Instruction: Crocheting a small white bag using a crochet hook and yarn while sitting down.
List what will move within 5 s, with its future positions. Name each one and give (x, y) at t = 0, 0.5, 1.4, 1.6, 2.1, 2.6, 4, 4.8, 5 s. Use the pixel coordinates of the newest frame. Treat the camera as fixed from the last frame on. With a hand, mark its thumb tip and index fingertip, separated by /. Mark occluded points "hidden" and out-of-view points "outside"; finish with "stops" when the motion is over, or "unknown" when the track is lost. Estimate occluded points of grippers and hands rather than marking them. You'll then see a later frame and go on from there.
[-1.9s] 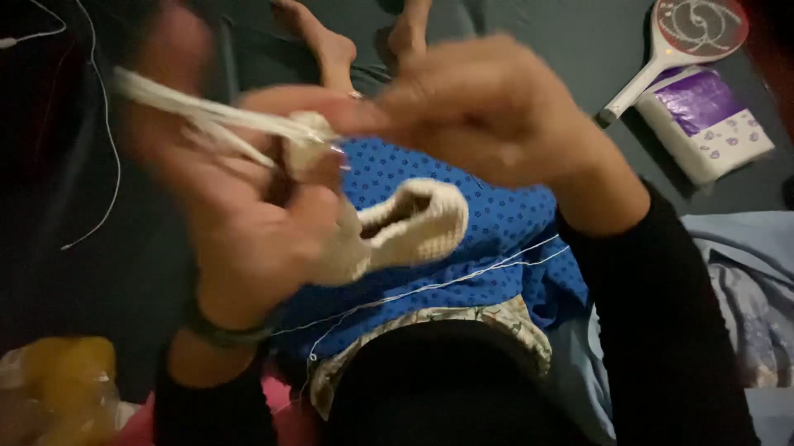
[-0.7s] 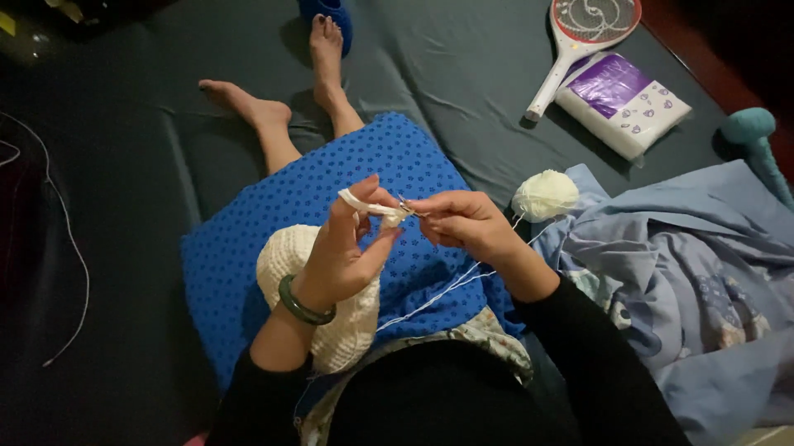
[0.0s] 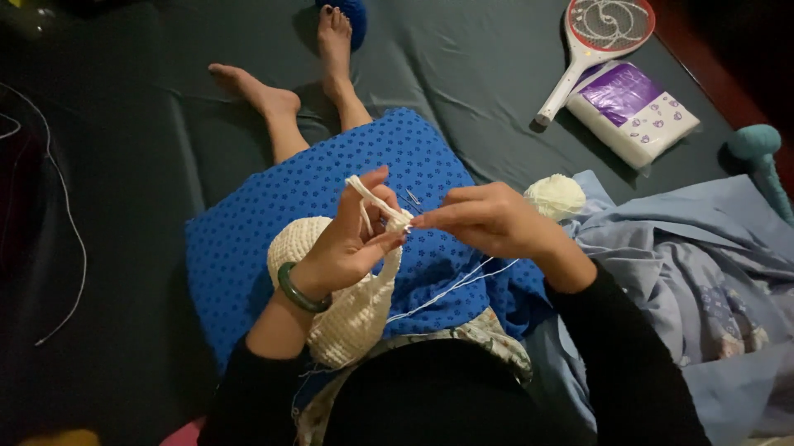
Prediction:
white crocheted bag: (335, 295) (333, 286) (318, 278) (317, 277) (322, 278) (322, 284) stops
metal crochet hook: (413, 227) (418, 237) hidden hidden (430, 260) (430, 250) (420, 236) (420, 244) (418, 249)
left hand: (397, 235)/(382, 170) (410, 251)/(395, 199) (421, 243)/(401, 212) (415, 251)/(387, 213) (422, 277)/(383, 218) (412, 264)/(350, 203) (406, 260)/(408, 224) (409, 268)/(402, 218) (409, 279)/(404, 235)
right hand: (445, 219)/(417, 222) (460, 238)/(422, 237) (443, 264)/(417, 240) (451, 263)/(418, 238) (472, 267)/(431, 255) (452, 257)/(423, 234) (440, 250)/(420, 229) (436, 254)/(426, 242) (432, 258)/(421, 248)

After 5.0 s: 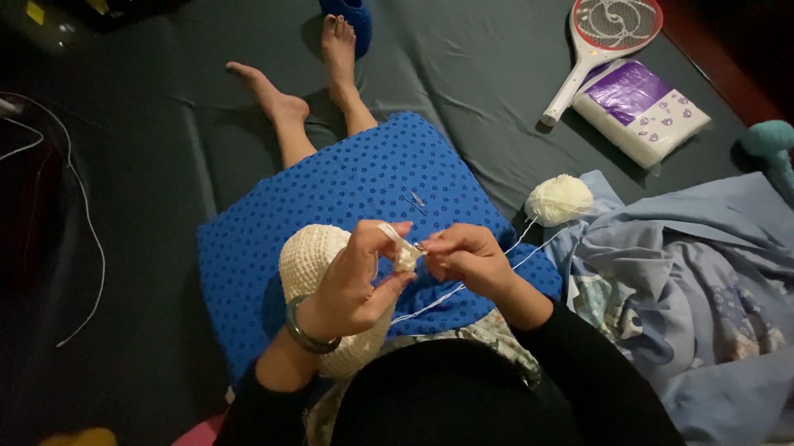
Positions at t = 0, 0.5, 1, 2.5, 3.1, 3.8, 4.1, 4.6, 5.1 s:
white crocheted bag: (328, 287) (334, 298) (339, 303) (333, 285) (330, 284) (331, 286) (332, 286) (336, 286) (339, 286)
metal crochet hook: (422, 249) (419, 261) (421, 262) (433, 273) hidden hidden hidden (451, 281) (448, 279)
left hand: (413, 278)/(407, 235) (409, 289)/(404, 266) (413, 292)/(397, 211) (441, 284)/(426, 242) (430, 278)/(376, 219) (422, 275)/(371, 208) (428, 278)/(387, 206) (438, 294)/(426, 215) (437, 286)/(433, 224)
right hand: (436, 258)/(425, 248) (434, 268)/(422, 262) (439, 263)/(431, 264) (470, 288)/(436, 269) (441, 278)/(429, 263) (449, 273)/(427, 255) (465, 268)/(431, 254) (471, 286)/(447, 279) (464, 289)/(440, 266)

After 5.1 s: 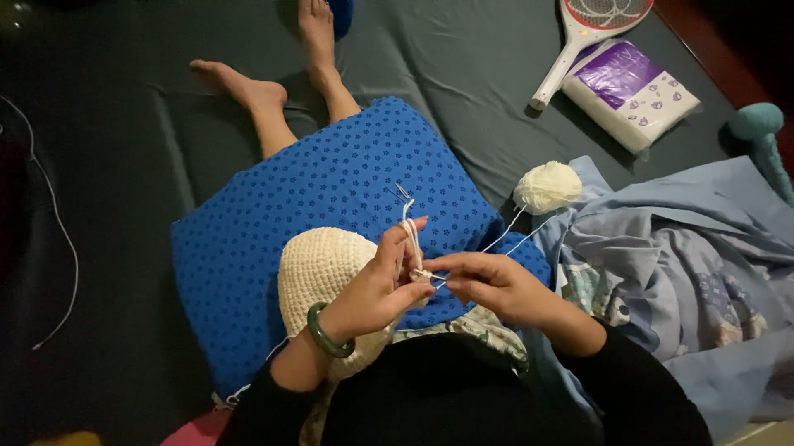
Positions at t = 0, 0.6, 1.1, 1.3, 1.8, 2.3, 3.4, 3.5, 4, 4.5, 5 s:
white crocheted bag: (325, 287) (340, 289) (319, 279) (316, 279) (311, 289) (318, 299) (313, 304) (312, 305) (316, 301) stops
metal crochet hook: (438, 276) (414, 273) (390, 275) (392, 276) (405, 280) (432, 275) (430, 296) (431, 300) (433, 290) (420, 264) (419, 268)
left hand: (427, 285)/(421, 220) (351, 303)/(334, 280) (374, 286)/(352, 265) (369, 307)/(382, 299) (407, 283)/(389, 253) (409, 290)/(404, 257) (411, 313)/(412, 270) (410, 312)/(416, 275) (421, 311)/(425, 262) (404, 289)/(404, 235) (400, 273)/(405, 242)
right hand: (455, 287)/(429, 263) (439, 282)/(410, 263) (424, 287)/(385, 265) (420, 285)/(389, 267) (419, 284)/(387, 260) (443, 280)/(444, 262) (457, 301)/(444, 297) (457, 304)/(446, 300) (450, 289)/(423, 271) (443, 267)/(411, 255) (455, 256)/(420, 261)

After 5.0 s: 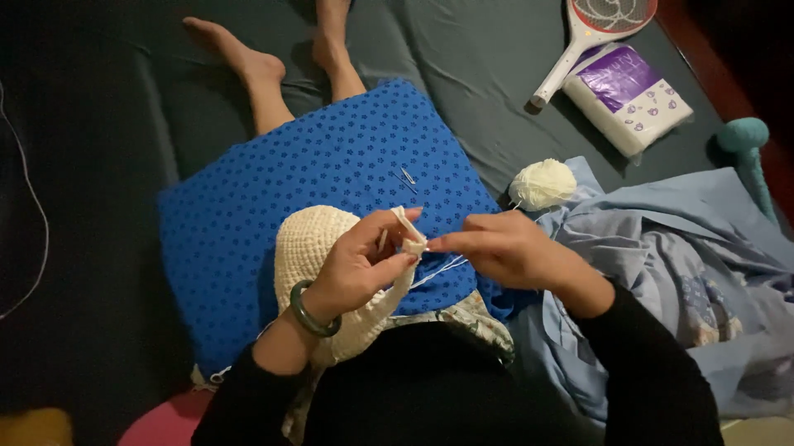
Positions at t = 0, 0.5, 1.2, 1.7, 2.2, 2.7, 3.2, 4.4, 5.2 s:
metal crochet hook: (431, 250) (435, 256) hidden hidden (439, 280) (431, 276) (427, 274) (455, 280) (441, 267)
left hand: (409, 255)/(418, 223) (426, 264)/(425, 245) (435, 262)/(428, 248) (423, 275)/(413, 258) (426, 281)/(412, 254) (421, 279)/(414, 261) (422, 278)/(396, 231) (428, 287)/(429, 238) (427, 268)/(415, 227)
right hand: (467, 241)/(433, 243) (477, 254)/(438, 254) (473, 274)/(438, 258) (463, 281)/(438, 264) (453, 293)/(445, 270) (444, 289)/(431, 272) (438, 283)/(425, 267) (470, 284)/(440, 272) (450, 278)/(448, 255)

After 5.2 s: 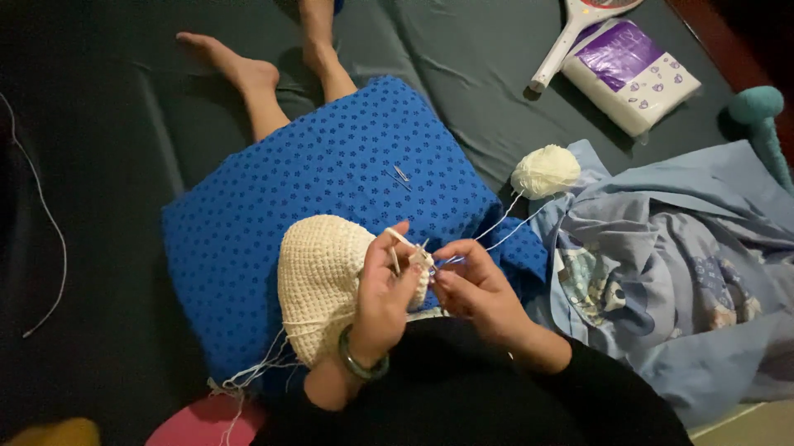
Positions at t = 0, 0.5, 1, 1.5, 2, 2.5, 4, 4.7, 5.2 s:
metal crochet hook: (433, 265) (434, 265) (438, 278) (440, 286) (441, 291) (446, 291) (428, 266) (435, 266) (432, 244)
left hand: (418, 267)/(405, 227) (422, 273)/(408, 230) (421, 287)/(420, 245) (425, 294)/(431, 258) (421, 300)/(436, 266) (424, 300)/(441, 255) (409, 280)/(400, 210) (419, 263)/(422, 206) (417, 257)/(392, 196)
right hand: (442, 276)/(440, 252) (450, 279)/(437, 269) (462, 286)/(453, 285) (468, 290)/(457, 289) (468, 296)/(459, 296) (464, 295)/(457, 295) (443, 272)/(420, 251) (471, 270)/(440, 263) (463, 248)/(430, 235)

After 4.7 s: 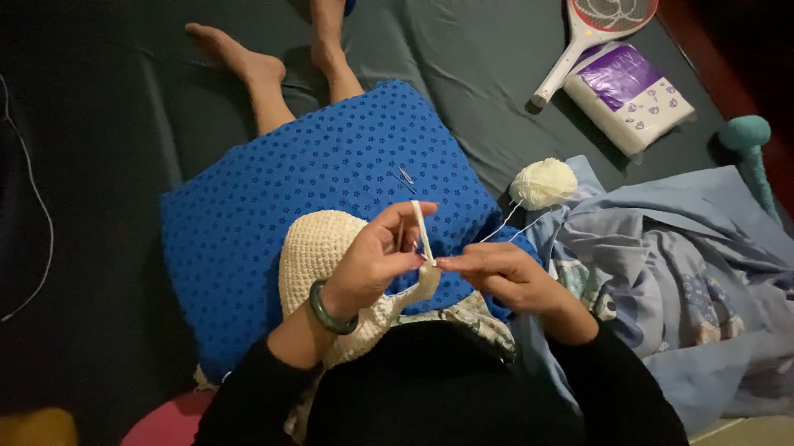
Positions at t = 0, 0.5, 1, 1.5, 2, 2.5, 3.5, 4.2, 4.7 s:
white crocheted bag: (329, 279) (328, 276) (331, 285) (378, 320) (390, 303) (376, 302) (376, 294) stops
metal crochet hook: (439, 265) (437, 244) (299, 228) (349, 217) (371, 196) (357, 212) (358, 222) (383, 228) (388, 233)
left hand: (423, 262)/(429, 206) (421, 256)/(400, 194) (284, 238)/(299, 231) (349, 241)/(302, 207) (366, 215)/(293, 177) (351, 225)/(271, 172) (355, 220)/(342, 205) (380, 235)/(374, 210) (386, 240)/(346, 214)
right hand: (474, 271)/(444, 263) (467, 250)/(436, 235) (341, 234)/(304, 219) (377, 232)/(346, 206) (387, 208)/(364, 170) (390, 217)/(357, 210) (406, 228)/(360, 224) (426, 239)/(385, 229) (423, 246)/(393, 231)

